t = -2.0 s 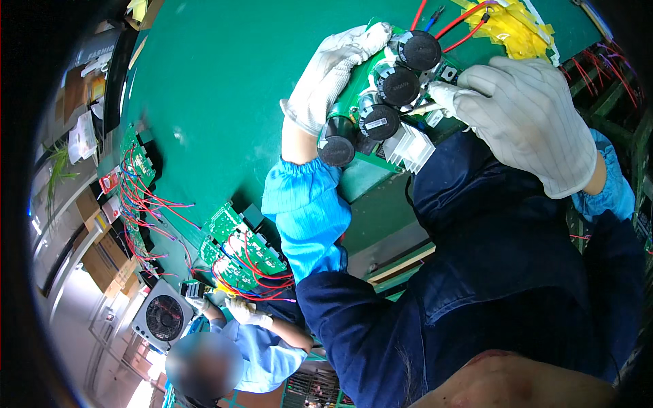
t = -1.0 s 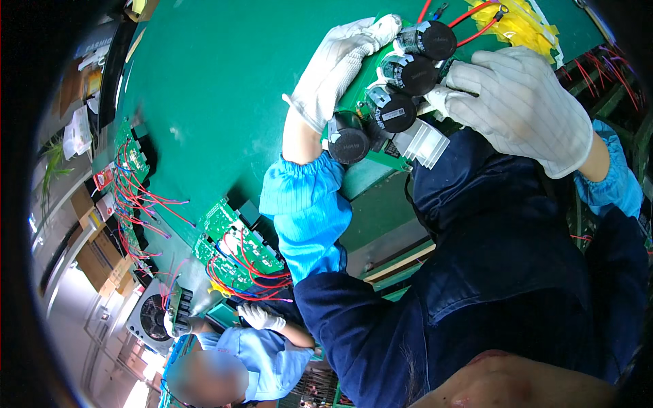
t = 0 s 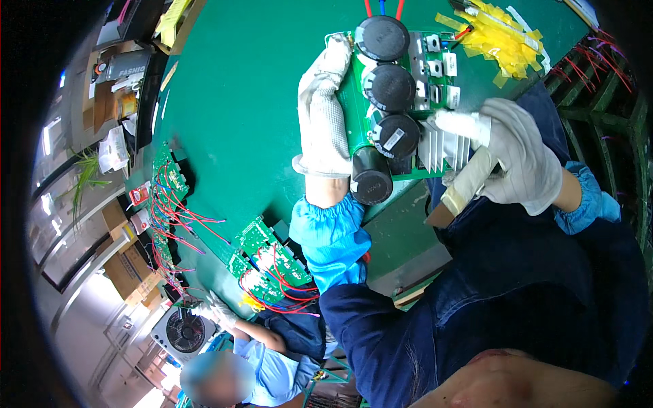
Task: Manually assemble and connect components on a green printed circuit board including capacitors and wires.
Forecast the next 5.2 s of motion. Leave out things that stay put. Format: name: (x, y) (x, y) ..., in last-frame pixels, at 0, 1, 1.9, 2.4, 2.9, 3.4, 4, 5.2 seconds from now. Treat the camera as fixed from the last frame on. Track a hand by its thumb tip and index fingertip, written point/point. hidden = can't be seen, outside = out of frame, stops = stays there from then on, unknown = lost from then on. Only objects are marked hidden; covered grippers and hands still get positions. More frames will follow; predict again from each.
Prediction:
green circuit board with four large capacitors and wires: (403, 107) (408, 113) (455, 86) (505, 51) (495, 45) (491, 47) (440, 95) (422, 108)
flat blade tool with tape-wrapped handle: (464, 186) (484, 203) (560, 112) hidden hidden hidden (570, 132) (515, 195)
left hand: (330, 59)/(344, 43) (333, 53)/(355, 36) (299, 50)/(327, 30) (368, 65)/(383, 30) (371, 68)/(391, 31) (375, 69)/(392, 34) (341, 72)/(330, 39) (364, 63)/(360, 36)
right hand: (472, 178)/(451, 123) (469, 207)/(457, 130) (514, 133)/(496, 63) (517, 103)/(490, 70) (527, 107)/(493, 71) (530, 114)/(493, 73) (498, 137)/(496, 64) (477, 177)/(470, 111)

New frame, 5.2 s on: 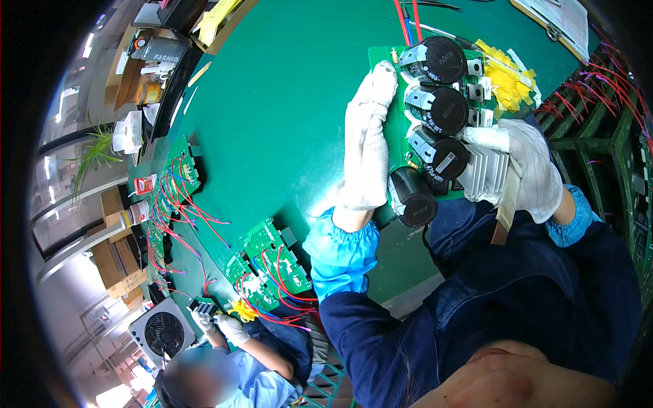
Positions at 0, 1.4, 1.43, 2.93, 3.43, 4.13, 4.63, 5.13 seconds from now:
green circuit board with four large capacitors and wires: (434, 128) (439, 140) (439, 138) (472, 96) (472, 99) (476, 106) (474, 105) (466, 94)
flat blade tool with tape-wrapped handle: (507, 202) (480, 219) (482, 214) (544, 95) (538, 93) (551, 104) (545, 102) (534, 186)
left hand: (394, 86)/(391, 66) (399, 87)/(417, 80) (401, 88)/(418, 79) (466, 134)/(454, 126) (466, 136)/(451, 132) (467, 146)/(447, 144) (466, 144)/(447, 135) (445, 158)/(447, 142)
right hand: (475, 191)/(471, 132) (453, 210)/(458, 152) (454, 207)/(459, 147) (519, 130)/(502, 87) (512, 117)/(491, 87) (500, 135)/(492, 95) (510, 131)/(493, 90) (492, 163)/(504, 95)

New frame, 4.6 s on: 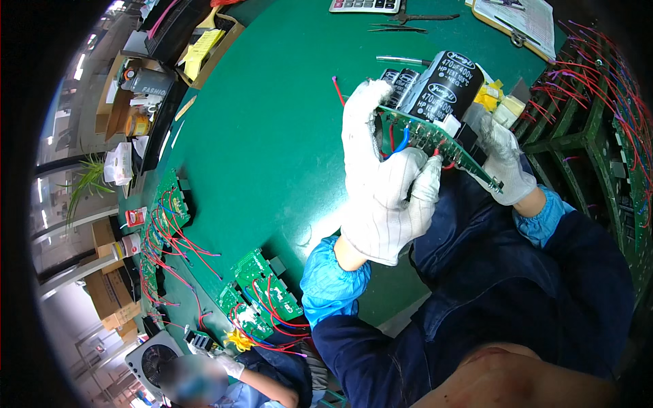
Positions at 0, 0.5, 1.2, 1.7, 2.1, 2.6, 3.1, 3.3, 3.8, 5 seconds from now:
green circuit board with four large capacitors and wires: (439, 124) (431, 115) (428, 120) (420, 126) (424, 123) (446, 134) (448, 138) (444, 138) (444, 136) (423, 122)
flat blade tool with tape-wrapped handle: (508, 110) (502, 193) (466, 215) (459, 218) (462, 212) (483, 222) (482, 228) (481, 229) (482, 224) (447, 183)
left hand: (431, 163)/(413, 157) (418, 178)/(418, 163) (408, 197)/(409, 169) (398, 201)/(399, 171) (393, 196)/(394, 172) (407, 200)/(413, 166) (403, 209)/(409, 179) (407, 218)/(415, 187) (382, 185)/(384, 161) (372, 173)/(371, 170)
right hand: (476, 144)/(459, 107) (460, 178)/(463, 111) (458, 185)/(454, 133) (468, 190)/(453, 139) (457, 188)/(456, 139) (459, 216)/(468, 149) (459, 214)/(469, 153) (456, 210)/(475, 154) (457, 209)/(473, 154) (432, 175)/(445, 132)

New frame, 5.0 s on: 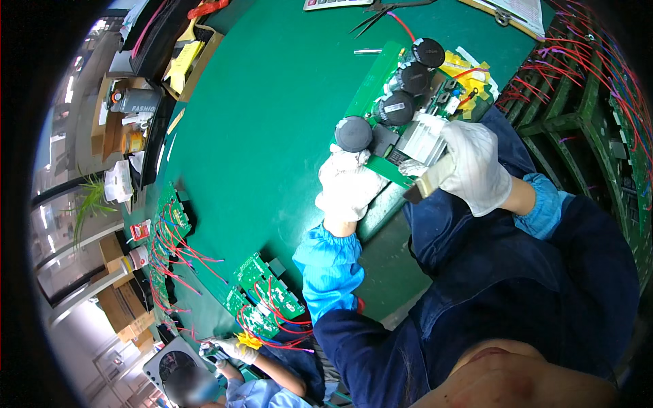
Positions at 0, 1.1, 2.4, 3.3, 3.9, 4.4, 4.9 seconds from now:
green circuit board with four large capacitors and wires: (405, 114) (405, 133) (414, 126) (396, 126) (391, 122) stops
flat blade tool with tape-wrapped handle: (433, 177) (427, 211) (445, 320) (432, 301) (459, 146) (427, 135) (438, 142)
left hand: (359, 170)/(359, 167) (358, 140)/(362, 129) (371, 139)/(371, 123) (344, 132)/(354, 128) (338, 132)/(349, 126) (340, 131)/(349, 122) (344, 131)/(350, 130)
right hand: (417, 170)/(426, 125) (415, 198)/(422, 175) (458, 278)/(430, 243) (446, 258)/(444, 231) (475, 150)/(473, 136) (460, 138)/(447, 126) (462, 137)/(457, 131)

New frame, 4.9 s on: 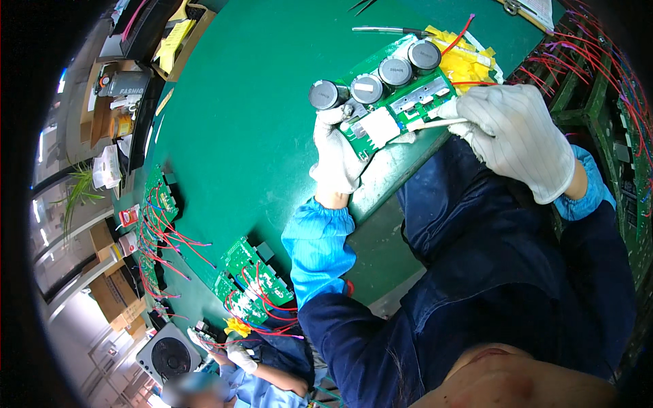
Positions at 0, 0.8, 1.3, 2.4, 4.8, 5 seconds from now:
green circuit board with four large capacitors and wires: (389, 99) (389, 95) (391, 97) (385, 96) (400, 113) (401, 112)
flat blade tool with tape-wrapped handle: (441, 123) (425, 133) (436, 144) (439, 112) hidden hidden
left hand: (340, 107)/(346, 107) (336, 104)/(355, 94) (333, 108)/(345, 106) (339, 106)/(347, 106) (348, 131)/(346, 122) (354, 140)/(353, 129)
right hand: (466, 120)/(462, 114) (460, 139)/(451, 128) (466, 149)/(463, 136) (474, 115)/(468, 105) unknown

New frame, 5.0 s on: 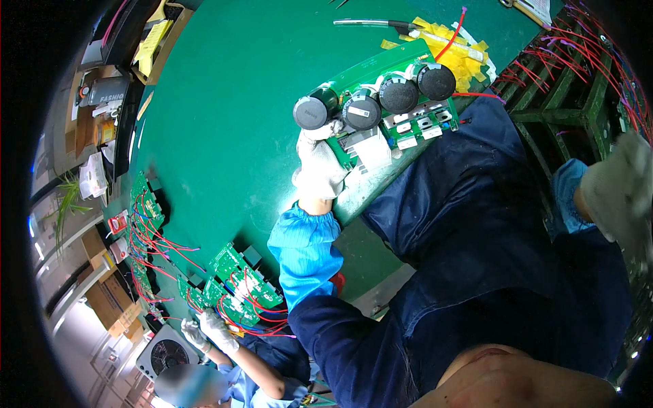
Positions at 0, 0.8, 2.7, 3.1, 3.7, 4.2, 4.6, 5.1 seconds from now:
green circuit board with four large capacitors and wires: (384, 110) (386, 115) (379, 107) (376, 102) (373, 101) (374, 102) (374, 95) (375, 101)
flat blade tool with tape-wrapped handle: hidden (465, 138) (461, 99) (478, 85) (463, 90) (455, 81) (447, 72) (461, 69)
left hand: (335, 142)/(334, 130) (338, 141)/(336, 126) (318, 122)/(330, 106) (318, 116)/(325, 113) (316, 114)/(325, 112) (319, 111)/(331, 108) (326, 103)/(347, 87) (327, 112)/(336, 99)

